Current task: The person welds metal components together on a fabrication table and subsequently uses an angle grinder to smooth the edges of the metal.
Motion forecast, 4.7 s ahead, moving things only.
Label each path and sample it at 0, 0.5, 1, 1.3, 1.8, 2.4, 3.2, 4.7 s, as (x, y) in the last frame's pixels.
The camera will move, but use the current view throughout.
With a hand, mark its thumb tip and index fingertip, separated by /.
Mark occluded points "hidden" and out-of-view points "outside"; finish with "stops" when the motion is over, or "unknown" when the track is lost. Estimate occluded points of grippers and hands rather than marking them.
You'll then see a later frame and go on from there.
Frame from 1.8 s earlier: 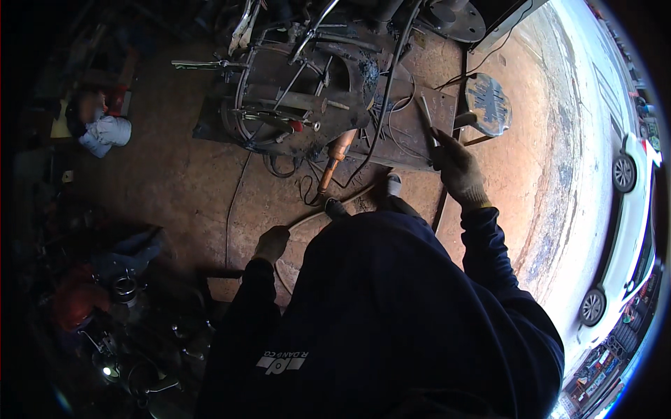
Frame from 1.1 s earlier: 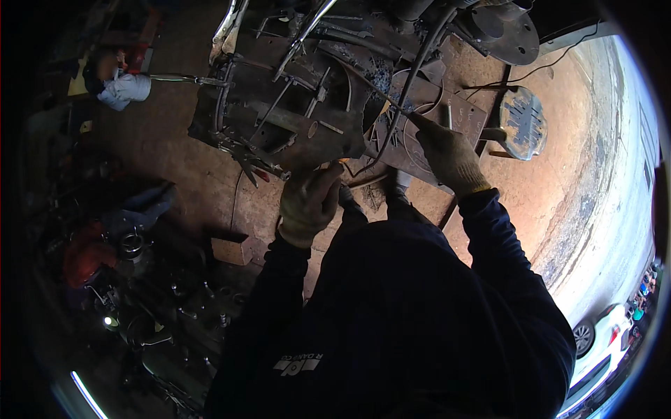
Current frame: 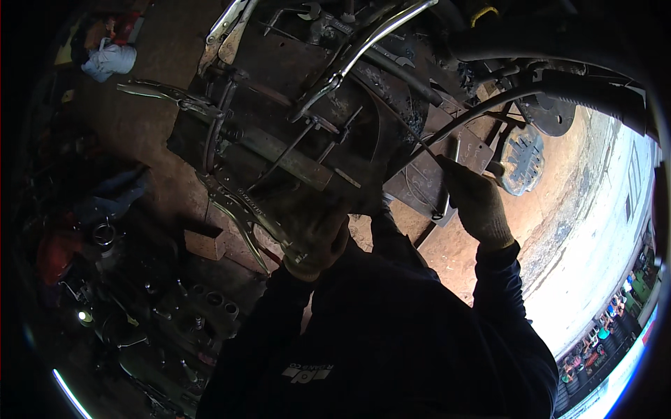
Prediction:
curved thin metal rod: (398, 118) (404, 126) (405, 126) (406, 126) (402, 124) (407, 122) (399, 151) (380, 161)
left hand: (342, 216)/(347, 199) (345, 221)/(348, 209) (346, 220)/(349, 208) (346, 220)/(351, 206) (345, 218)/(348, 205) (340, 226)/(348, 213) (324, 218)/(314, 199) (320, 211)/(335, 200)
right hand: (449, 179)/(441, 160) (452, 187)/(444, 167) (451, 186)/(442, 166) (450, 185)/(442, 166) (448, 179)/(437, 164) (465, 165)/(437, 151) (435, 199)/(418, 166) (394, 199)/(350, 173)

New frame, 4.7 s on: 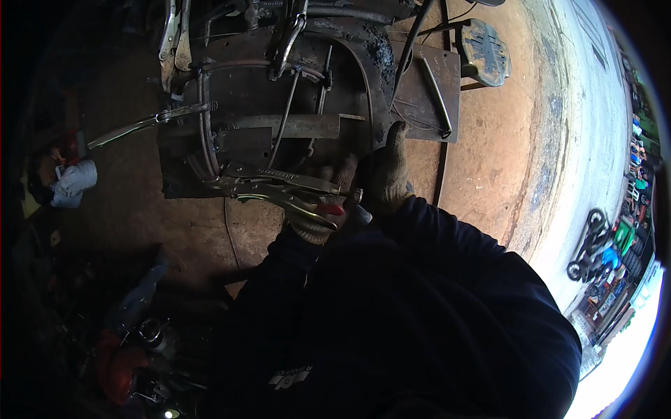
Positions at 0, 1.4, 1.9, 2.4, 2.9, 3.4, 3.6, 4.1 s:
curved thin metal rod: (369, 100) (371, 97) (379, 96) (439, 109) (435, 227) (240, 299) (214, 290) (199, 258)
left hand: (341, 173)/(349, 153) (346, 183)/(352, 168) (354, 177)/(350, 155) (381, 223)/(384, 212) (413, 240)/(413, 225) (258, 306)/(253, 279) (223, 302)/(222, 276) (177, 260)/(179, 241)
right hand: (402, 124)/(348, 127) (395, 120)/(341, 119) (398, 127)/(377, 131) (445, 165)/(429, 165) (466, 225)/(464, 216) (410, 217)/(404, 191) (375, 244)/(372, 220) (333, 261)/(329, 239)

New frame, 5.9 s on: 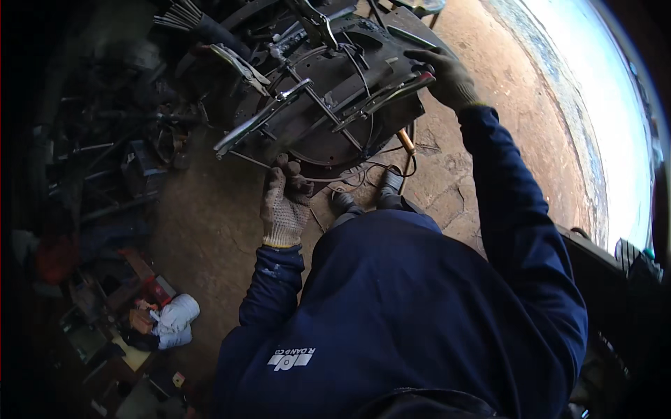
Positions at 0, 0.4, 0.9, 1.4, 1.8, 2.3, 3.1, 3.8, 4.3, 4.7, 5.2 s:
curved thin metal rod: (294, 175) (290, 175) (284, 167) (279, 162) (285, 156) (284, 155) (284, 146) (296, 130) (300, 136) (292, 141) (292, 142)
left hand: (273, 171)/(280, 158) (267, 173)/(274, 159) (263, 165)/(275, 150) (265, 159)/(277, 148) (274, 151)/(287, 144) (272, 148)/(285, 143) (283, 140)/(292, 145) (302, 141)/(310, 143) (305, 153)/(308, 155) (298, 142)/(309, 148) (298, 142)/(302, 137)
right hand: (418, 73)/(413, 56) (407, 53)/(403, 41) (384, 190)/(378, 186) (345, 172)/(338, 177) (353, 164)/(344, 172) (350, 163)/(341, 171) (354, 163)/(348, 169) (362, 178)/(359, 178) (367, 187)/(364, 186) (364, 162)/(359, 173) (360, 162)/(348, 161)

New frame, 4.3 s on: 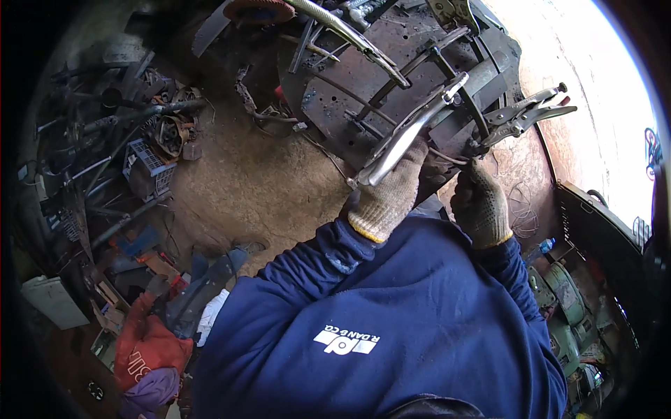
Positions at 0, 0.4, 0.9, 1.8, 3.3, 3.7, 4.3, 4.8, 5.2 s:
curved thin metal rod: (390, 120) (393, 130) (400, 134) (403, 135) (432, 102) (426, 104) (431, 102) (420, 105) (431, 100)
left hand: (418, 149)/(412, 147) (416, 138)/(416, 141) (418, 138)/(417, 131) (416, 140)/(413, 148) (455, 142)/(443, 125) (450, 136)/(437, 120) (456, 136)/(442, 115) (440, 132)/(435, 126) (457, 137)/(443, 116)
right hand: (464, 180)/(460, 177) (471, 157)/(469, 170) (469, 158)/(454, 155) (475, 161)/(460, 160) (365, 92)/(359, 87) (374, 90)/(370, 88) (366, 99)/(376, 92) (366, 94)/(359, 91) (372, 99)/(372, 96)

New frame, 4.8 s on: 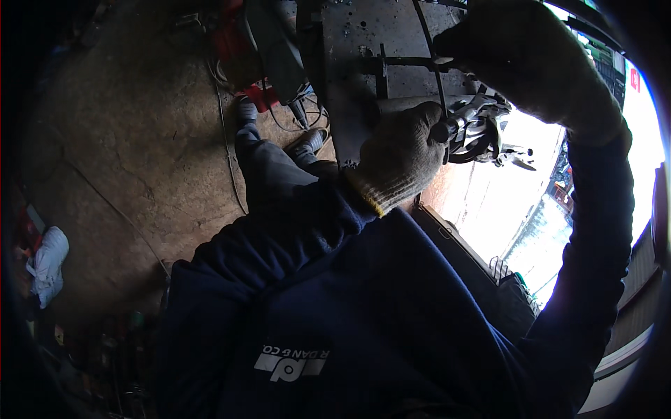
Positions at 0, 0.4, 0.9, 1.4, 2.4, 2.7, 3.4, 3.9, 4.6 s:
curved thin metal rod: (441, 94) (443, 95) (443, 94) (441, 96) (447, 99) (439, 92) (380, 186) (454, 283) (483, 255)
small flat chalk stick: (442, 61) (433, 69) (452, 66) hidden hidden hidden (555, 181) (487, 136) (492, 145)
left hand: (446, 128)/(439, 119) (445, 138)/(443, 115) (449, 129)/(439, 124) (446, 139)/(443, 114) (449, 138)/(442, 126) (448, 129)/(439, 122) (381, 175)/(381, 168) (388, 242)/(376, 239) (416, 239)/(427, 231)
right hand: (465, 59)/(450, 48) (451, 63)/(436, 58) (468, 63)/(462, 59) (459, 60)/(457, 54) (484, 64)/(472, 52) (603, 87)/(607, 60) (550, 191)/(552, 176) (475, 129)/(474, 119) (470, 151)/(483, 146)

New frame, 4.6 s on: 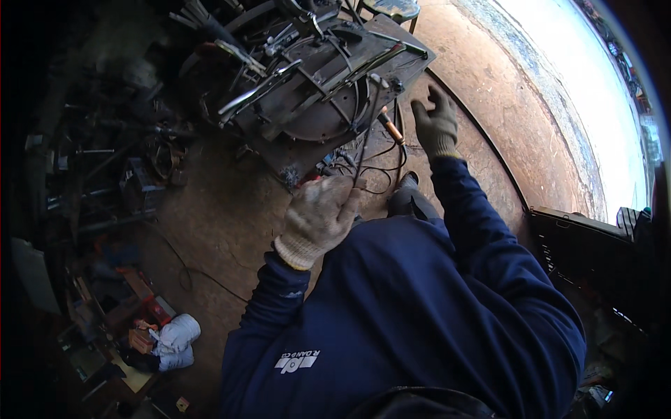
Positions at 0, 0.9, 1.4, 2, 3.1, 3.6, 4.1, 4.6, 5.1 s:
curved thin metal rod: (363, 152) (403, 54) (394, 51) (408, 40) stops
orange angle grinder: (389, 126) (389, 126) (389, 126) (389, 126) (502, 58) (533, 41) (521, 44) (509, 46) (511, 44)
left hand: (354, 195)/(357, 182) (386, 87)/(381, 85) (368, 78)/(366, 73) (413, 120)/(413, 102) (500, 85)/(478, 87) (505, 71)/(491, 67) (499, 77)/(484, 68) (475, 101)/(471, 80) (416, 85)/(408, 71)
right hand: (415, 101)/(430, 87) (462, 144)/(463, 141) (444, 147)/(444, 146) (386, 147)/(390, 142) (483, 137)/(489, 129) (493, 114)/(482, 105) (494, 68)/(480, 52) (484, 58)/(479, 45) (485, 54)/(483, 51)

